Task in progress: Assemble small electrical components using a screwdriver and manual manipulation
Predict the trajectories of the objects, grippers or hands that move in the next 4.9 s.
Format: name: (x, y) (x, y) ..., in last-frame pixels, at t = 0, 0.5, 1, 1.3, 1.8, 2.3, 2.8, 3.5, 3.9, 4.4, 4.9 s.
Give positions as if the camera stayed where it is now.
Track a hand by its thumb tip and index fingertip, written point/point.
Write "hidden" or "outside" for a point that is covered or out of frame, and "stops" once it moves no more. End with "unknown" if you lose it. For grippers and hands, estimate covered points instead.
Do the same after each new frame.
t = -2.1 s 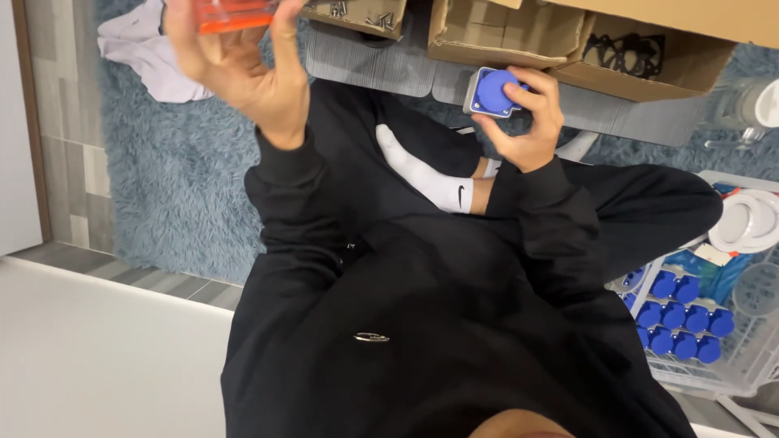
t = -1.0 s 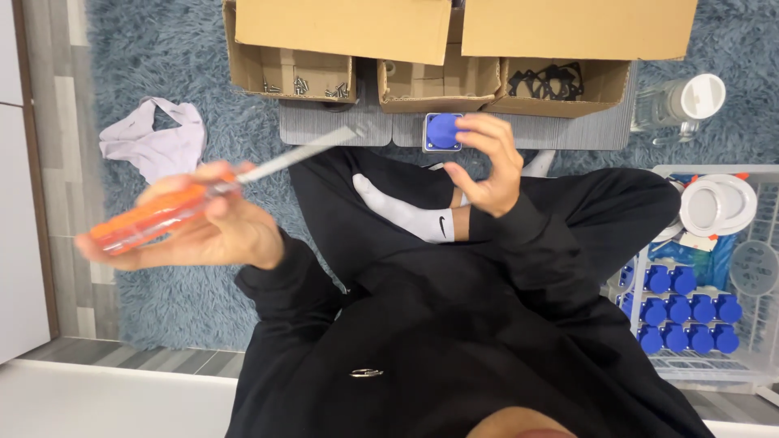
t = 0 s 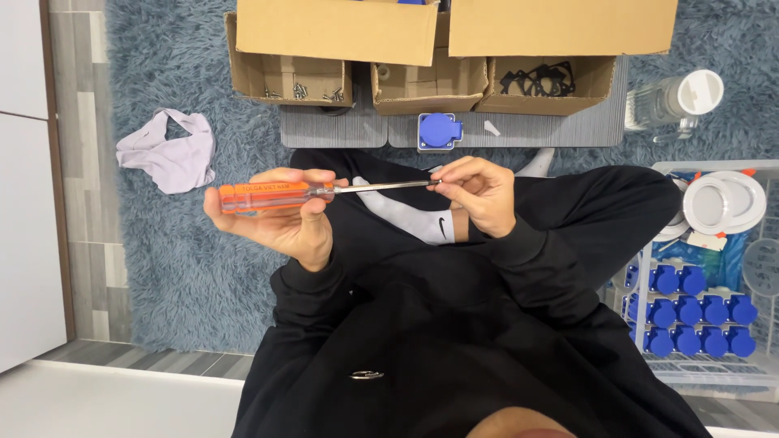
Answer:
orange-handled screwdriver: (312, 192) (316, 187) (278, 176) (279, 158) (295, 130) (327, 84) (383, 91) (401, 100) stops
blue and white socket: (439, 131) (439, 131) (437, 133) (438, 131) (437, 129) (443, 114) (434, 137) stops
small metal screw: (435, 183) (439, 176) (408, 160) (405, 148) (403, 130) (408, 133) (412, 137) (419, 142) stops
left hand: (318, 197)/(209, 196) (328, 194)/(222, 193) (290, 183)/(180, 184) (297, 161)/(183, 162) (319, 127)/(209, 123) (370, 92)/(271, 58) (411, 106)/(365, 55) (389, 88)/(406, 53) (388, 85)/(403, 46) (402, 97)/(406, 52) (396, 99)/(402, 52)
right hand: (440, 185)/(446, 177) (438, 182)/(451, 181) (416, 155)/(419, 140) (416, 145)/(418, 150) (417, 147)/(433, 158) (425, 130)/(446, 150) (419, 154)/(439, 169) stops

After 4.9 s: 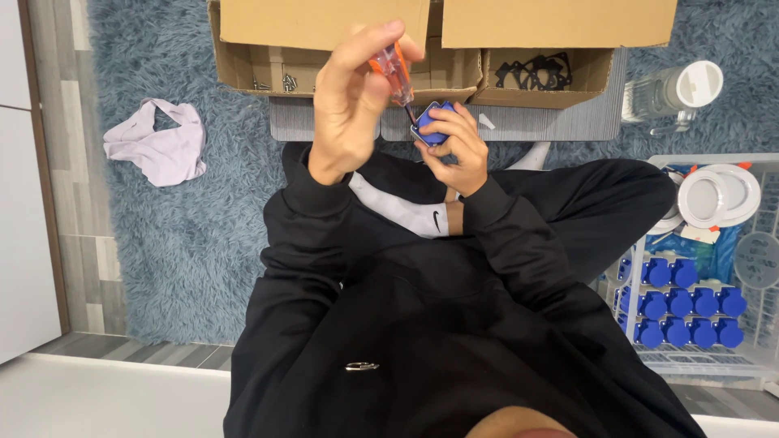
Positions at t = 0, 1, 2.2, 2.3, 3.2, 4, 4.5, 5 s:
left hand: (391, 82)/(397, 31) (417, 82)/(398, 24) (387, 61)/(390, 9) (398, 70)/(398, 17) (399, 74)/(401, 22) (392, 69)/(392, 16) (399, 73)/(393, 19) (393, 72)/(398, 25)

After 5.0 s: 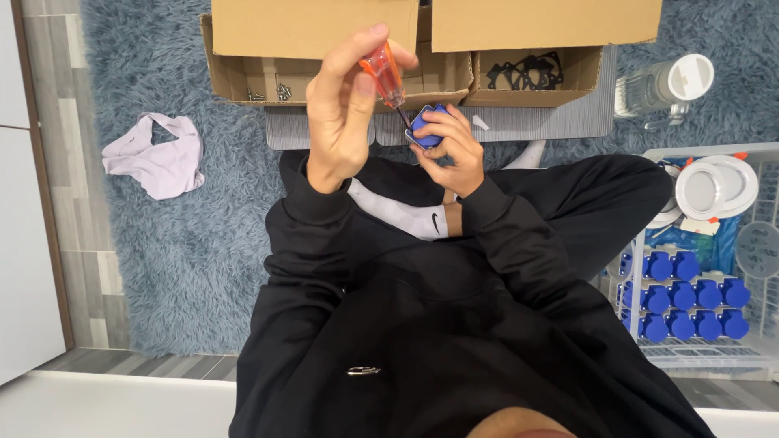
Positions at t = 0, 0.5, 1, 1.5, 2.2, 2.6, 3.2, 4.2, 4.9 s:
orange-handled screwdriver: (388, 80) (385, 78) (381, 76) (376, 70) (379, 75) (380, 75) (385, 76) stops
left hand: (380, 79)/(382, 33) (382, 78)/(378, 29) (400, 85)/(378, 31) (390, 74)/(370, 23) (366, 71)/(362, 18) (377, 73)/(367, 19) (382, 78)/(374, 26) (383, 76)/(378, 26) (403, 80)/(379, 26)

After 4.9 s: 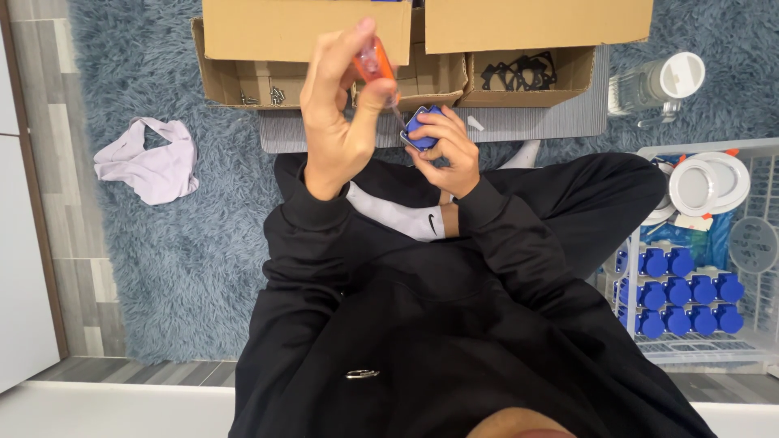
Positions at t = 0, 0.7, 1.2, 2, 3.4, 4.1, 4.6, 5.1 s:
orange-handled screwdriver: (379, 72) (386, 77) (387, 75) (384, 73) (391, 73) (393, 77) (348, 145) (428, 229)
left hand: (398, 82)/(373, 29) (384, 81)/(374, 25) (386, 80)/(375, 26) (391, 77)/(372, 21) (400, 85)/(389, 32) (417, 94)/(384, 29) (392, 162)/(337, 116) (427, 233)/(440, 237)
right hand: (410, 148)/(432, 163) (410, 148)/(432, 162) (410, 148)/(431, 162) (410, 148)/(431, 163) (411, 149)/(433, 163) (411, 150)/(433, 164) (409, 152)/(423, 155) (418, 152)/(451, 111)

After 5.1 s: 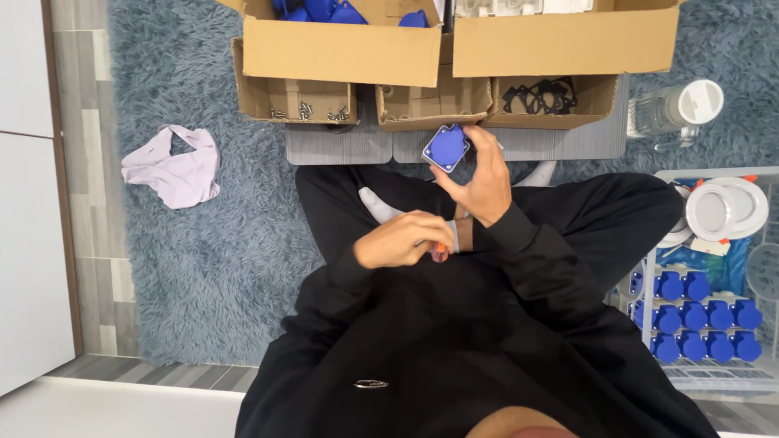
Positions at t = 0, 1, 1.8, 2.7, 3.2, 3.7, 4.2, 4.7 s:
blue and white socket: (447, 147) (451, 214) (436, 216) stops
left hand: (439, 244)/(452, 248) (426, 206)/(442, 189) (424, 208)/(438, 197) (432, 212)/(440, 197) (444, 239)/(444, 198) (434, 215)/(440, 196) (444, 238)/(438, 192) (439, 227)/(437, 198)
right hand: (432, 166)/(466, 127) (450, 236)/(457, 189) (442, 235)/(440, 200) (445, 235)/(445, 199) (454, 220)/(453, 198) (446, 234)/(446, 203) (453, 218)/(452, 194) (447, 241)/(449, 194)

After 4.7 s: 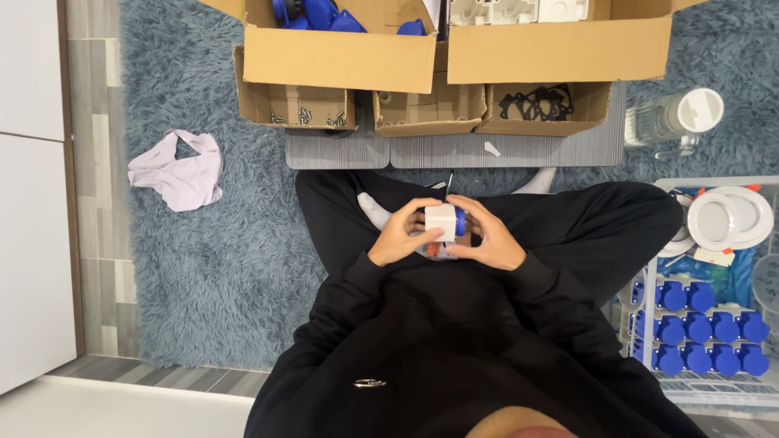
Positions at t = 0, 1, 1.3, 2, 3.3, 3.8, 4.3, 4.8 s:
blue and white socket: (444, 223) (450, 219) (453, 224) (455, 227) (453, 221) (457, 221) (453, 232) (462, 230)
left hand: (440, 233)/(439, 204) (444, 241)/(441, 203) (449, 248)/(444, 199) (449, 246)/(450, 210) (436, 223)/(443, 199) (453, 243)/(452, 212) (434, 222)/(445, 206) (457, 253)/(455, 212)
right hand: (448, 247)/(451, 200) (458, 238)/(464, 191) (460, 231)/(458, 203) (470, 219)/(460, 203) (458, 240)/(460, 203) (468, 231)/(467, 194) (459, 248)/(455, 215) (464, 233)/(462, 206)

